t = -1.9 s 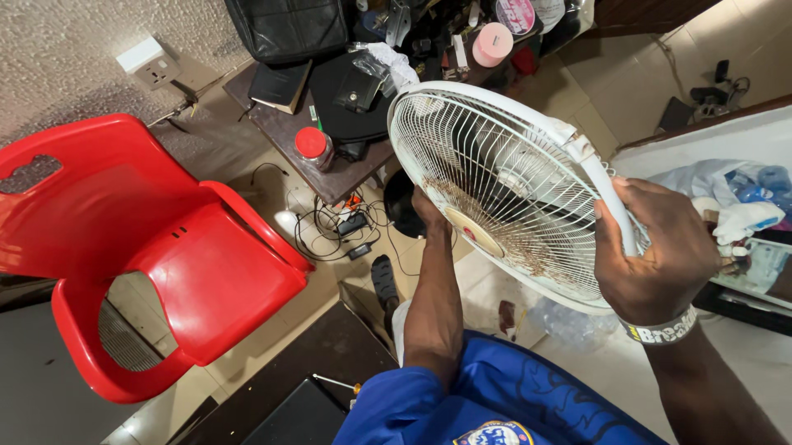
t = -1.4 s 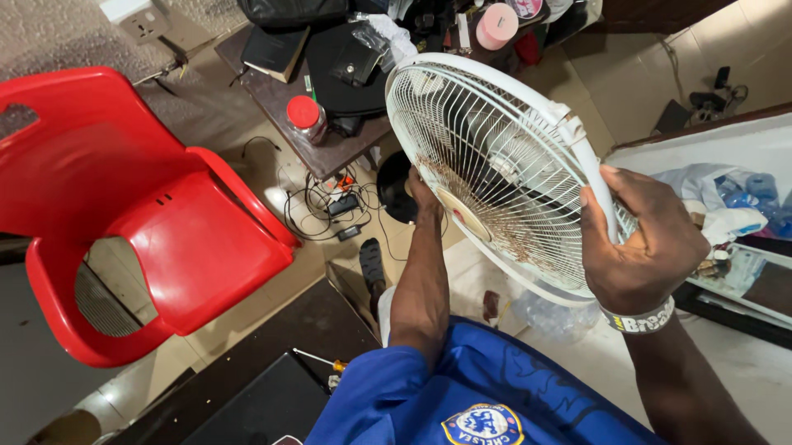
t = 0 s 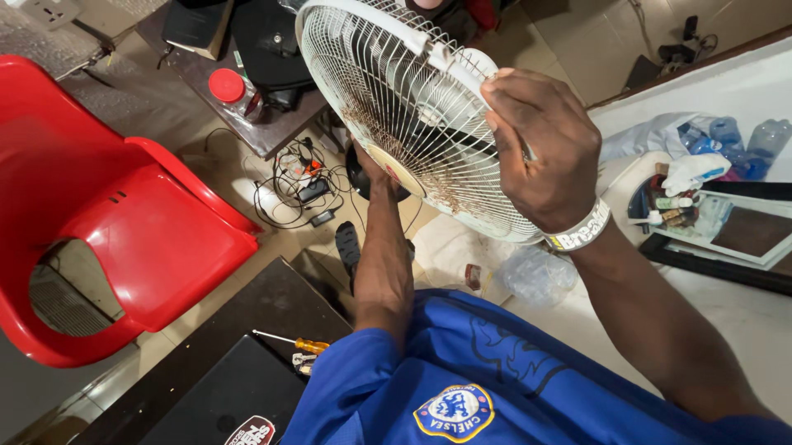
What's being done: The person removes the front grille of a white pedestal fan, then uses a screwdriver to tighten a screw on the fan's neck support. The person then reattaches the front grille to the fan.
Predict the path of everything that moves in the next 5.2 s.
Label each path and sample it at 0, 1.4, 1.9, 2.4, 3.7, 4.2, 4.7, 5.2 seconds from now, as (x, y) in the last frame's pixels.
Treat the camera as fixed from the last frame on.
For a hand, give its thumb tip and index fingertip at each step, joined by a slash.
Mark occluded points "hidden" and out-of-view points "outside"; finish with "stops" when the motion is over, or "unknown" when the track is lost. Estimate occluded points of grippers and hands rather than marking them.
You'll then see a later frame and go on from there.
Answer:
white plastic grille retaining ring: (433, 52) (417, 47) (415, 44) (422, 55) (442, 71) (446, 68) (462, 67) (458, 67)
left hand: (352, 136)/(366, 119) (352, 133)/(370, 115) (354, 131)/(373, 114) (362, 129)/(382, 116) (357, 121)/(379, 115) (359, 124)/(380, 119) (358, 127)/(381, 122) (352, 131)/(376, 122)
right hand: (494, 119)/(490, 97) (476, 106)/(483, 100) (474, 113)/(481, 104) (475, 127)/(477, 104) (487, 140)/(497, 115) (492, 136)/(502, 120) (500, 131)/(510, 117) (492, 133)/(502, 122)

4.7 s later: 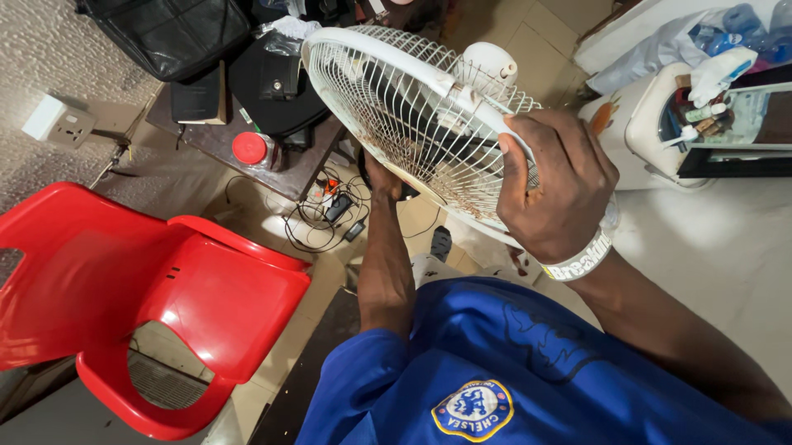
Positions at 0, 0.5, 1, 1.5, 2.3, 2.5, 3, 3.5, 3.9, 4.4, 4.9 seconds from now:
white wire front fan grille: (406, 138) (407, 141) (411, 142) (417, 141) (427, 135) (426, 136) (434, 136) (430, 143) (438, 155) (427, 244) outside
white plastic grille retaining ring: (455, 91) (451, 90) (442, 95) (447, 91) (450, 73) (446, 76) (450, 77) (448, 70) (446, 143) (475, 296) (465, 442)
left hand: (366, 145)/(385, 132) (361, 150)/(381, 133) (359, 150)/(380, 132) (360, 150)/(376, 131) (364, 136)/(381, 117) (365, 134)/(382, 113) (366, 138)/(382, 118) (371, 141)/(389, 117) (369, 160)/(378, 137) (351, 209)/(365, 182) (330, 436)/(338, 368)
right hand: (508, 138)/(514, 125) (501, 140)/(507, 129) (499, 138)/(508, 126) (508, 136)/(508, 121) (481, 168)/(503, 101) (464, 180)/(494, 98) (485, 161)/(492, 87) (486, 166)/(506, 101) (503, 172)/(514, 144) (530, 335)/(535, 318) outside

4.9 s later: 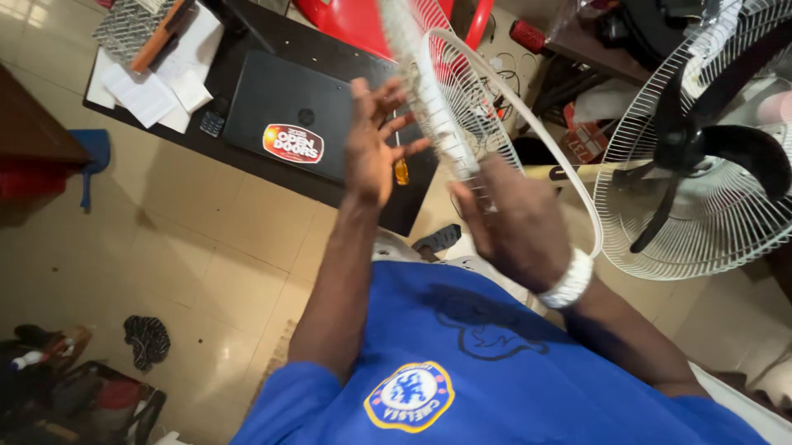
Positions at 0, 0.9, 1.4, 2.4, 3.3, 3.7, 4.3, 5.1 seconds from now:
white wire front fan grille: (452, 105) (298, 188) (298, 177) (300, 198) stops
white plastic grille retaining ring: (514, 142) (352, 140) (346, 129) (363, 89) (507, 108) (524, 105) (518, 117) (524, 151)
orange-handled screwdriver: (400, 161) (400, 161) (400, 161) (400, 161) (477, 182) (590, 176) (633, 149) (640, 171)
left hand: (357, 104)/(396, 93) (236, 224)/(240, 189) (233, 211)/(238, 205) (342, 95)/(337, 105) (461, 99)/(462, 88) (480, 120)/(479, 99) (475, 125)/(483, 97) (483, 132)/(497, 105)
right hand: (453, 191)/(475, 183) (327, 186)/(350, 176) (314, 175)/(334, 159) (449, 173)/(447, 166) (513, 181)/(506, 174) (634, 161)/(637, 146) (656, 124)/(698, 116) (646, 167)/(709, 148)

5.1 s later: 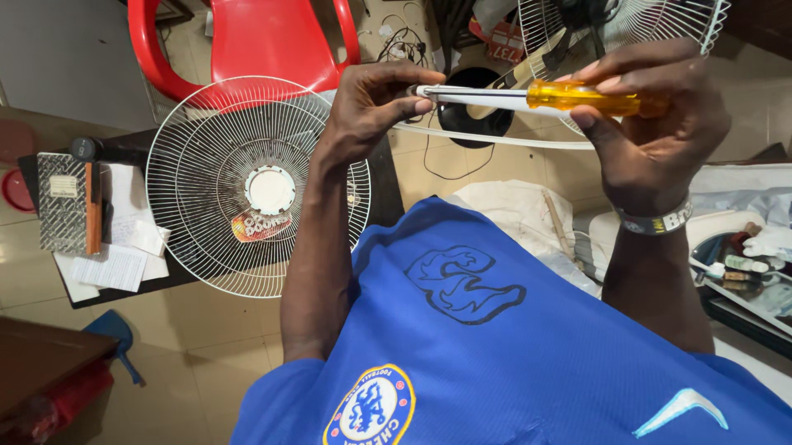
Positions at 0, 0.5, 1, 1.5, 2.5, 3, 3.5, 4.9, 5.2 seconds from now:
white plastic grille retaining ring: (470, 119) (482, 121) (498, 130) (494, 124) (479, 113) (482, 115) (475, 104) (480, 113) (478, 112)
orange-handled screwdriver: (538, 95) (550, 93) (578, 89) (584, 99) (591, 94) (590, 95) (589, 96) (587, 92) (583, 91)
left hand: (428, 106)/(438, 78) (435, 115)/(446, 83) (460, 124)/(475, 92) (465, 117)/(479, 92) (475, 128)/(489, 98) (480, 122)/(489, 96) (480, 121)/(494, 95) (474, 122)/(487, 99) (476, 116)/(484, 90)
right hand: (571, 108)/(620, 80) (592, 98)/(619, 82) (640, 79)/(657, 68) (653, 81)/(671, 71) (668, 69)/(677, 66) (661, 63)/(668, 63) (655, 71)/(660, 72) (650, 68)/(659, 60) (644, 83)/(657, 63)

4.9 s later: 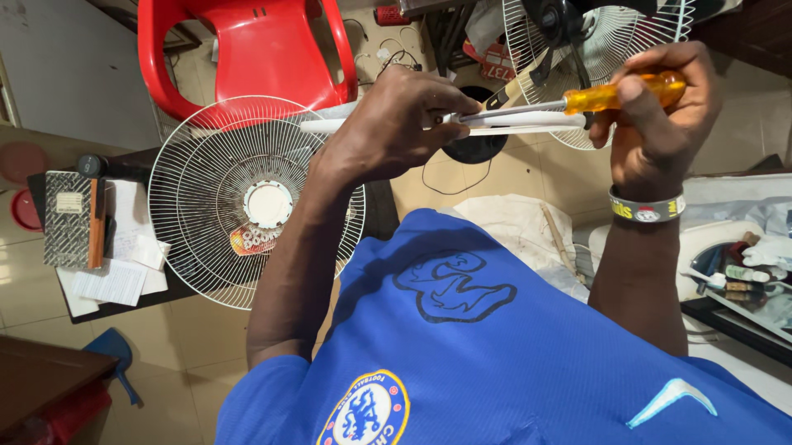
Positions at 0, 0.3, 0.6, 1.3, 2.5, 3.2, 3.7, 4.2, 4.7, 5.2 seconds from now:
white plastic grille retaining ring: (470, 124) (468, 122) (466, 121) (467, 126) (464, 134) (453, 129) (451, 137) (447, 143) (442, 138) (448, 152)
orange-handled screwdriver: (572, 103) (568, 101) (566, 102) (564, 103) (603, 102) (510, 148) (499, 142) (496, 132) stops
left hand: (465, 131)/(476, 110) (467, 126)/(474, 101) (465, 131)/(472, 106) (430, 125)/(480, 98) (451, 147)/(478, 120) (461, 145)/(480, 102) (457, 156)/(454, 117) (443, 145)/(451, 131) (442, 141)/(452, 125) (441, 151)/(454, 138)
right hand: (632, 79)/(641, 72) (626, 93)/(639, 74) (630, 86)/(634, 74) (624, 92)/(632, 76) (712, 76)/(661, 82) (475, 144)/(485, 123) (469, 159)/(475, 129) (462, 155)/(472, 126) (459, 153)/(469, 126) (470, 162)/(463, 129)

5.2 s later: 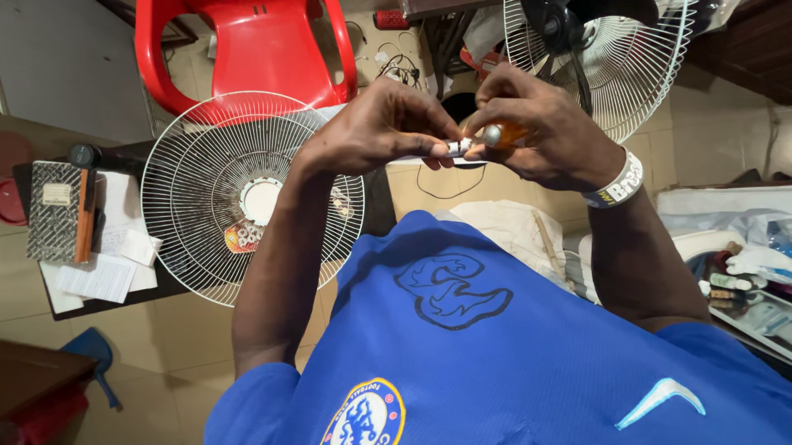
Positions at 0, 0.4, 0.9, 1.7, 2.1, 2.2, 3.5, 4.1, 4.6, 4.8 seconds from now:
white plastic grille retaining ring: (453, 150) (457, 152) (460, 161) (483, 167) (484, 165) (484, 164) (479, 157) stops
orange-handled screwdriver: (499, 135) (499, 137) (512, 151) (686, 43) (587, 135) stops
left hand: (446, 149)/(459, 136) (455, 151)/(468, 139) (452, 164)/(475, 151) (436, 168)/(458, 156) (439, 165)/(461, 151) (440, 164)/(461, 150) (439, 158)/(457, 143) stops
right hand: (474, 161)/(468, 128) (474, 163)/(475, 129) (479, 173)/(493, 147) (784, 80)/(744, 71) (710, 96)/(667, 112) (701, 100)/(660, 115) (661, 124)/(678, 110) stops

